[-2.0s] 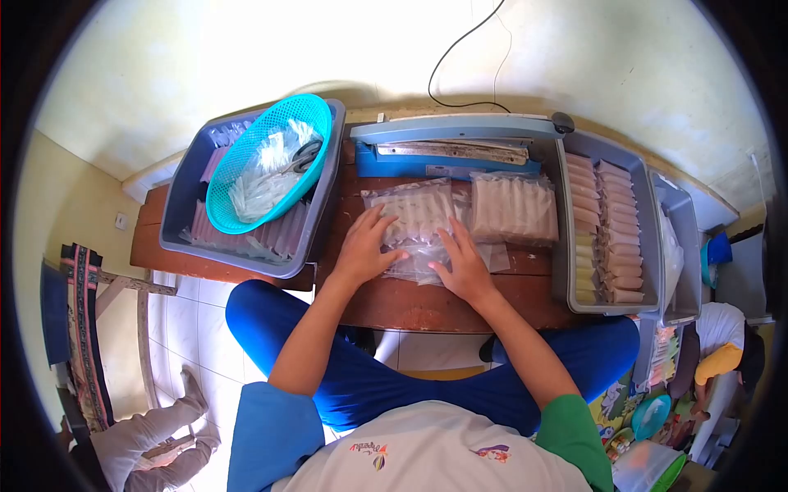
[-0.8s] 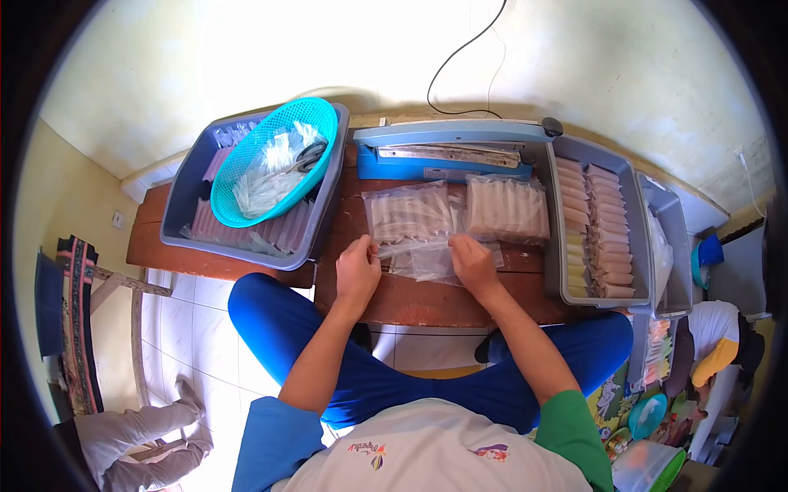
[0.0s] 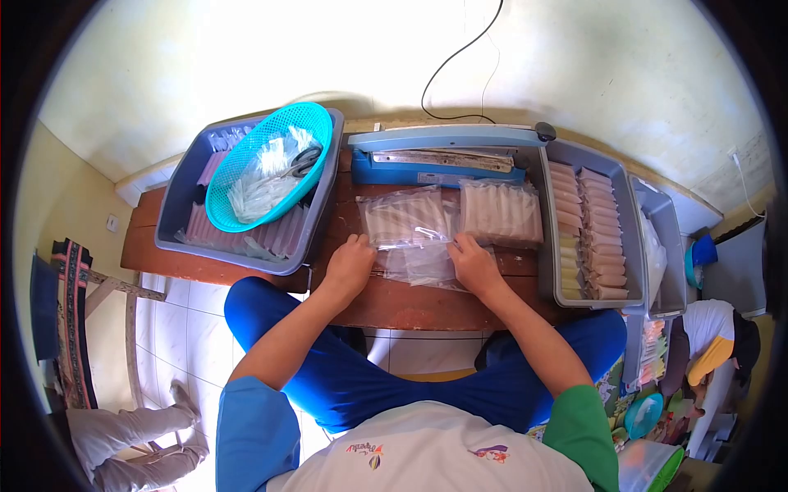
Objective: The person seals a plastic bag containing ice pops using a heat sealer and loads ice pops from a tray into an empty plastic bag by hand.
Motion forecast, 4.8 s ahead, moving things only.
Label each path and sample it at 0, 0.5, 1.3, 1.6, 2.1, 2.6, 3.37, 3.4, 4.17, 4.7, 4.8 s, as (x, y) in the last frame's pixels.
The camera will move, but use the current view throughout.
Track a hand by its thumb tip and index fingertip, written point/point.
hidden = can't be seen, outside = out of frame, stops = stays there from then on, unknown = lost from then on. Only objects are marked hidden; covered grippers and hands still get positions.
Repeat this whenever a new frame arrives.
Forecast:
clear plastic bag of ice pops: (405, 219) (407, 218) (429, 247) stops
left hand: (364, 260)/(367, 258) (361, 234)/(361, 236) (380, 241)/(372, 240) (386, 240)/(384, 232) (387, 241)/(393, 228) (382, 230)/(387, 225) (381, 229)/(385, 225) (381, 229)/(385, 225) (394, 249)/(397, 225) (384, 243)/(387, 236) (384, 243)/(388, 236)
right hand: (456, 255)/(455, 252) (457, 231)/(461, 229) (487, 237)/(491, 233) (489, 241)/(489, 224) (475, 260)/(475, 245) (478, 231)/(473, 231) (476, 244)/(472, 232) (477, 242)/(473, 232) (480, 242)/(478, 240) (473, 256)/(474, 231) (471, 255)/(473, 228)

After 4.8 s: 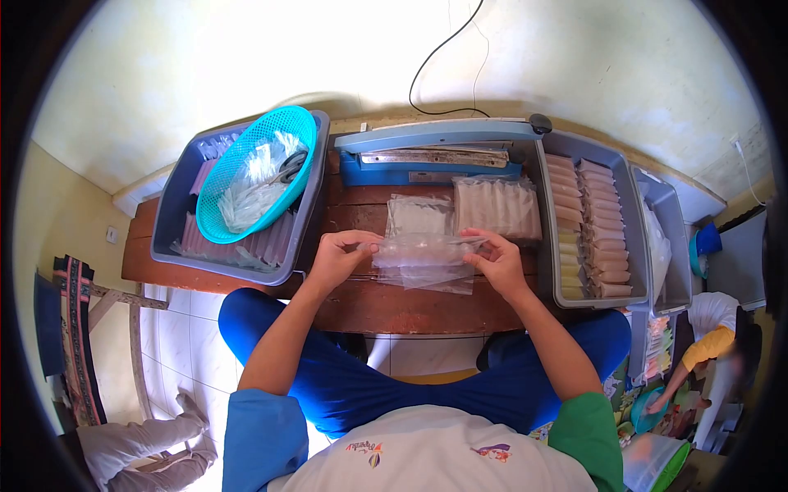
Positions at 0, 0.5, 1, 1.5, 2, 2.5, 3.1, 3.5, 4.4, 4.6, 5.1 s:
clear plastic bag of ice pops: (421, 252) (421, 256) (422, 253) (424, 254) (423, 254) (430, 245) (457, 218) (463, 201) (458, 183) stops
left hand: (374, 248)/(378, 241) (371, 247)/(374, 243) (368, 246)/(370, 241) (376, 255)/(376, 234) (370, 245)/(373, 244) (371, 219)/(373, 224) (415, 173)/(419, 178) (429, 160)/(427, 161) (414, 149)/(408, 153) stops
right hand: (465, 258)/(466, 229) (469, 250)/(466, 245) (470, 251)/(466, 246) (472, 251)/(466, 248) (473, 249)/(465, 241) (486, 228)/(486, 231) (506, 196)/(505, 199) (509, 183)/(511, 189) (500, 157)/(506, 158) (490, 165)/(502, 156) (450, 201)/(460, 164)

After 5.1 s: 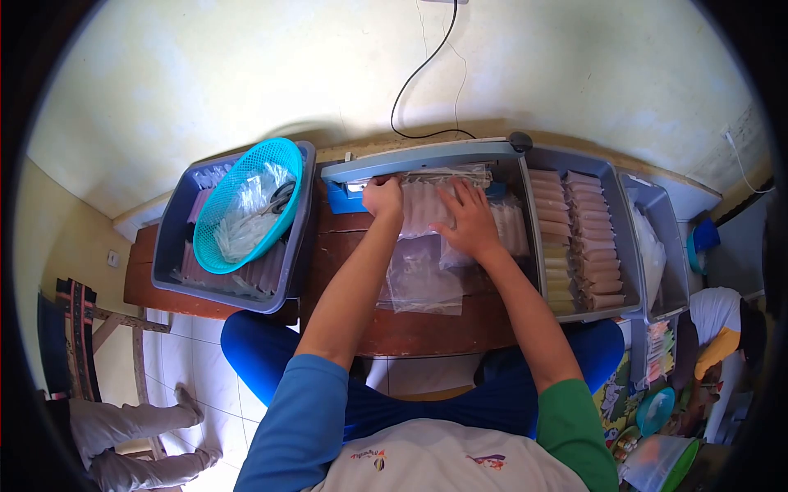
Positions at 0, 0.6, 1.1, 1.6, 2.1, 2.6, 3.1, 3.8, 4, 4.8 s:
left hand: (395, 178)/(388, 182) (413, 203)/(421, 208) (411, 203)/(425, 200) stops
right hand: (434, 225)/(442, 188) (434, 224)/(444, 187) (433, 222)/(442, 187) (428, 208)/(435, 180) (484, 197)/(493, 188) (481, 194)/(493, 181) (457, 194)/(456, 183) (463, 197)/(453, 178) (464, 193)/(458, 177) (478, 171)/(488, 172)

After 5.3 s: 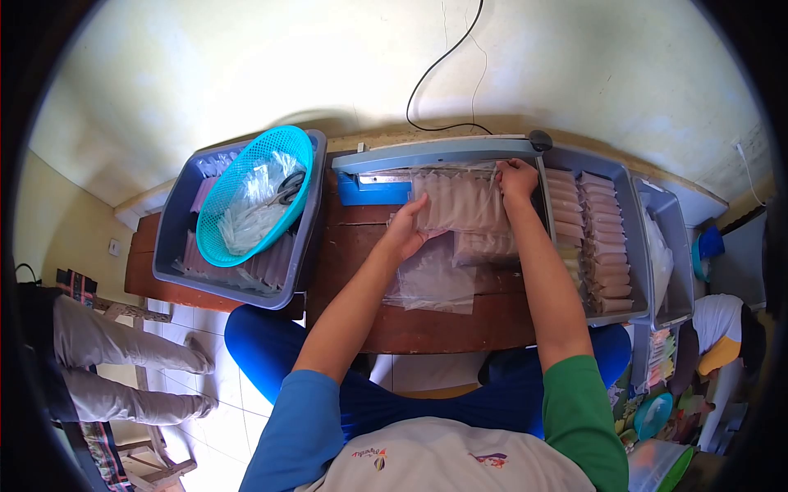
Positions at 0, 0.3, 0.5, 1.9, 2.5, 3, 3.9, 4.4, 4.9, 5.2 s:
right hand: (499, 160)/(499, 164) (503, 165)/(505, 166) (512, 173)/(517, 165) (527, 182)/(533, 154) (530, 181)/(532, 155) stops

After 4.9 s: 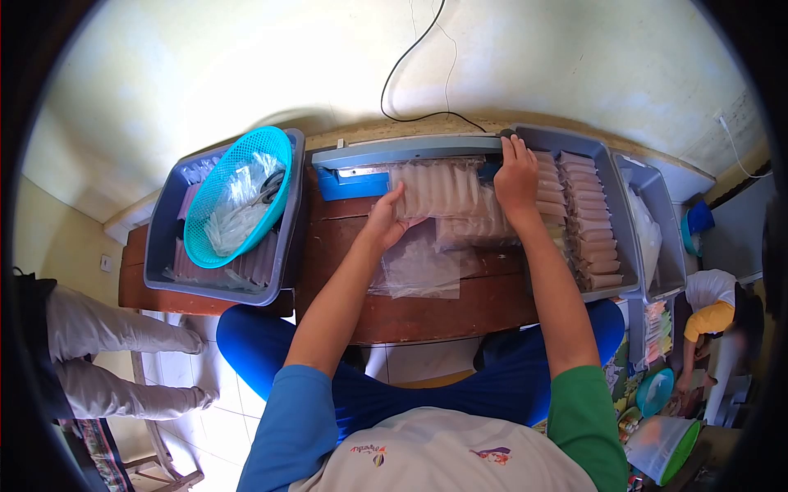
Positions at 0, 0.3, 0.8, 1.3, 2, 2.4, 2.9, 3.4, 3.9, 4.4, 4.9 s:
clear plastic bag of ice pops: (436, 189) (435, 189) (435, 188) (436, 189) (435, 189) (424, 209) (423, 244) (423, 252) (422, 258) (427, 259) (432, 244)
left hand: (400, 181)/(417, 182) (400, 182)/(417, 182) (400, 182)/(418, 182) (400, 182)/(418, 181) (400, 182)/(415, 178) (400, 218)/(400, 194) (398, 246)/(402, 229) (391, 238)/(392, 233) (388, 246)/(389, 239) (395, 270)/(396, 246) (407, 251)/(405, 237)
right hand: (510, 158)/(506, 137) (509, 158)/(507, 137) (513, 164)/(514, 130) (470, 173)/(483, 169) (465, 180)/(462, 166) (456, 211)/(454, 189) (453, 252)/(454, 235) (463, 242)/(462, 238) (467, 250)/(464, 240) (462, 262)/(461, 244) (472, 246)/(474, 227)

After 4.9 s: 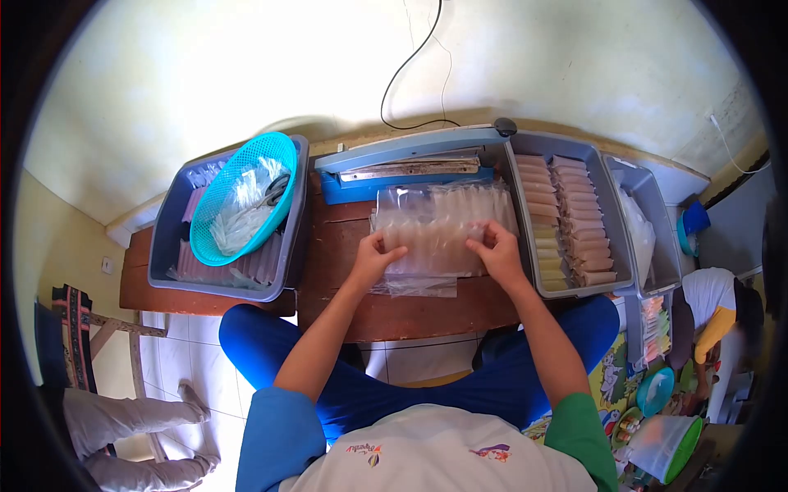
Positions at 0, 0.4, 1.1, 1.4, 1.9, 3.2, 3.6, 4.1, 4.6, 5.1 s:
clear plastic bag of ice pops: (430, 244) (470, 208) (465, 208) (465, 207) (467, 207) (468, 209) stops
left hand: (406, 250)/(404, 237) (447, 198)/(445, 195) (441, 205)/(426, 192) (446, 202)/(429, 187) (441, 200)/(425, 178) (457, 186)/(433, 189) (442, 186)/(425, 193) (430, 234)/(425, 219) (403, 286)/(410, 259) (396, 279)/(398, 253)
right hand: (467, 244)/(470, 226) (502, 193)/(509, 177) (494, 216)/(495, 199) (493, 233)/(492, 199) (491, 233)/(495, 199) (468, 175)/(481, 183) (473, 181)/(488, 186) (474, 248)/(476, 240) (432, 285)/(429, 260) (418, 299)/(416, 268)

